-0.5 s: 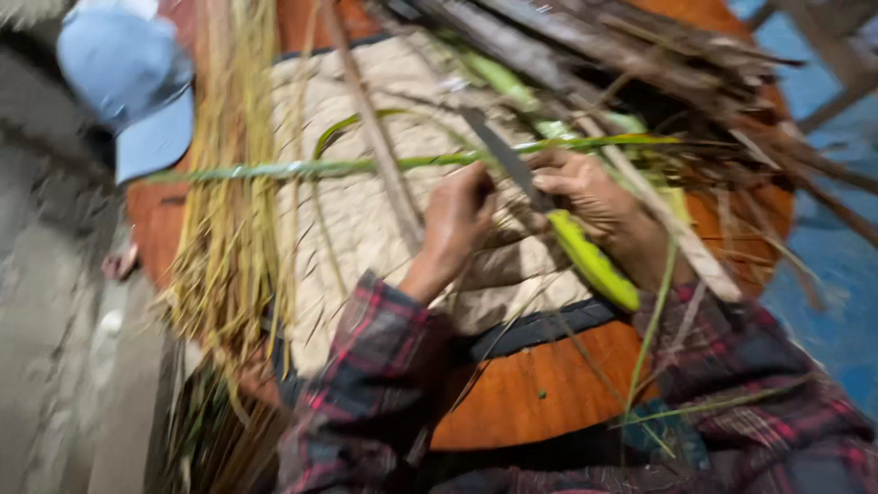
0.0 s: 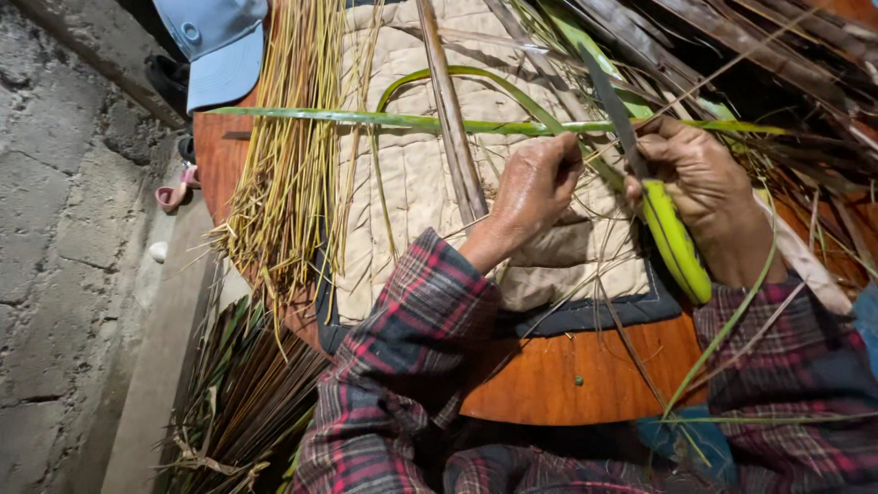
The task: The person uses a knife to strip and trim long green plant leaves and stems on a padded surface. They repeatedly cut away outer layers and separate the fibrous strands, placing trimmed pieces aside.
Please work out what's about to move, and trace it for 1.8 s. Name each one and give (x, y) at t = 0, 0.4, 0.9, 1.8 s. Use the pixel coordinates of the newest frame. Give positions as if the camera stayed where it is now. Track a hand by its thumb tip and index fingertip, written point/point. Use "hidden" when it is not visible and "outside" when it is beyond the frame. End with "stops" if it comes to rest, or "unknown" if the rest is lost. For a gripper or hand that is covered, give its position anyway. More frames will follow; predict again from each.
long flat green leaf: (473, 126) (486, 124) (494, 124) (639, 62)
dry brown leaf strip: (449, 110) (449, 110) (446, 103) (583, 150)
curved green leaf strip: (460, 71) (460, 71) (485, 63) (549, 141)
thin tan leaf midrib: (727, 66) (721, 70) (742, 60) (701, 81)
left hand: (566, 169)/(569, 169) (457, 101)/(413, 94) (456, 105)/(395, 68) (524, 98)/(516, 126)

